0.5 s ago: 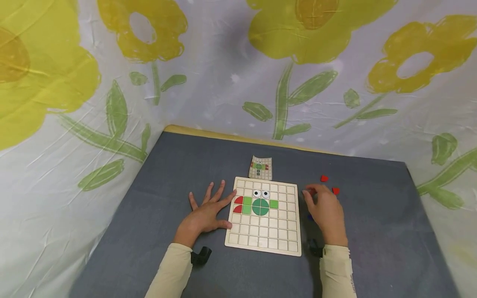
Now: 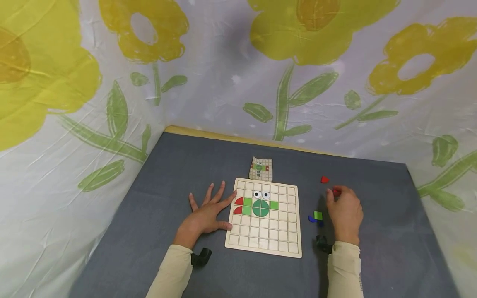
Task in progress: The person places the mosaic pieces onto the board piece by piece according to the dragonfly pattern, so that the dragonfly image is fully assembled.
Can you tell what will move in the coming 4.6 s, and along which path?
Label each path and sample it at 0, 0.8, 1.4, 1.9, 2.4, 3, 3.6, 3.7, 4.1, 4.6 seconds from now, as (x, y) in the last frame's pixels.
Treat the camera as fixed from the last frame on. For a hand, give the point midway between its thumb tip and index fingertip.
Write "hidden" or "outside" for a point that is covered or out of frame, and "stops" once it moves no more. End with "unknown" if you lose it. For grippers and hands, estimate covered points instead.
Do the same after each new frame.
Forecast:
red quarter-circle tile: (336, 191) (335, 191) (332, 195) (331, 196) (322, 194) (289, 202) (283, 205) stops
right hand: (323, 189) (327, 192) (321, 196) (321, 197) (306, 194) (282, 200) (277, 202) stops

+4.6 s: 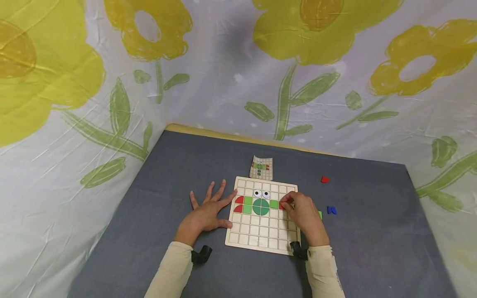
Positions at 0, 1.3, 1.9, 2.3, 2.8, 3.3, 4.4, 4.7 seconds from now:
light green square tile: (320, 214) (320, 214) (320, 214) (317, 214) (317, 214) (316, 214) (276, 210) (275, 210)
right hand: (275, 202) (281, 199) (306, 201) (311, 209) (310, 214) (309, 213) (272, 210) (271, 211)

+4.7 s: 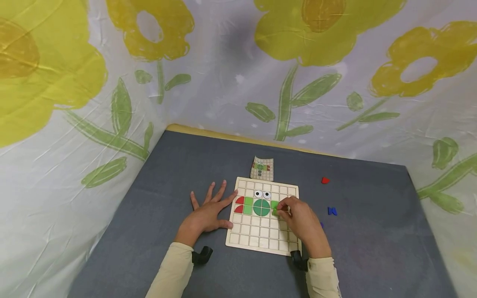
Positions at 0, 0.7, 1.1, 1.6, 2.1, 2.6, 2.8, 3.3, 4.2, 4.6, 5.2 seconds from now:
red quarter-circle tile: (325, 180) (325, 180) (325, 180) (325, 180) (325, 180) (325, 180) (325, 180) (325, 180) (326, 179) (320, 179) (313, 180)
right hand: (271, 211) (269, 212) (269, 213) (269, 213) (269, 213) (278, 203) (290, 195) (313, 183) (317, 185) (312, 184) (301, 182)

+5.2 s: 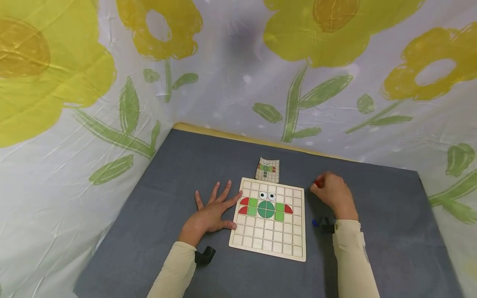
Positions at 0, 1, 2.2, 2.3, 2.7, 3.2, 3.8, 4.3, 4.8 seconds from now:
red quarter-circle tile: (319, 183) (297, 206) (290, 217) stops
right hand: (307, 184) (287, 206) (281, 218) (281, 218) (281, 218) (280, 219) (284, 217) (310, 216) (316, 227)

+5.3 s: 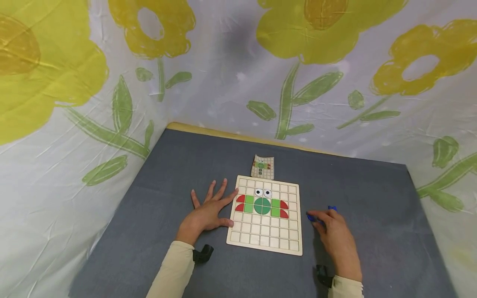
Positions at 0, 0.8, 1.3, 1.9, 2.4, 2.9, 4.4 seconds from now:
blue half-circle tile: (311, 218) (309, 216) (269, 214) (256, 217) stops
right hand: (305, 216) (302, 213) (265, 214) (251, 217) (252, 218) (251, 220) (295, 212)

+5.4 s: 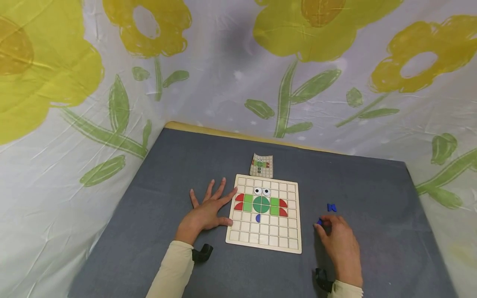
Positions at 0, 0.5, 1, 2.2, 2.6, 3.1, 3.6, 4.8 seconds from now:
blue half-circle tile: (320, 222) (318, 222) (295, 218) (263, 219) stops
right hand: (312, 220) (309, 220) (285, 217) (257, 219) (254, 219) (255, 219) (250, 219) (296, 205)

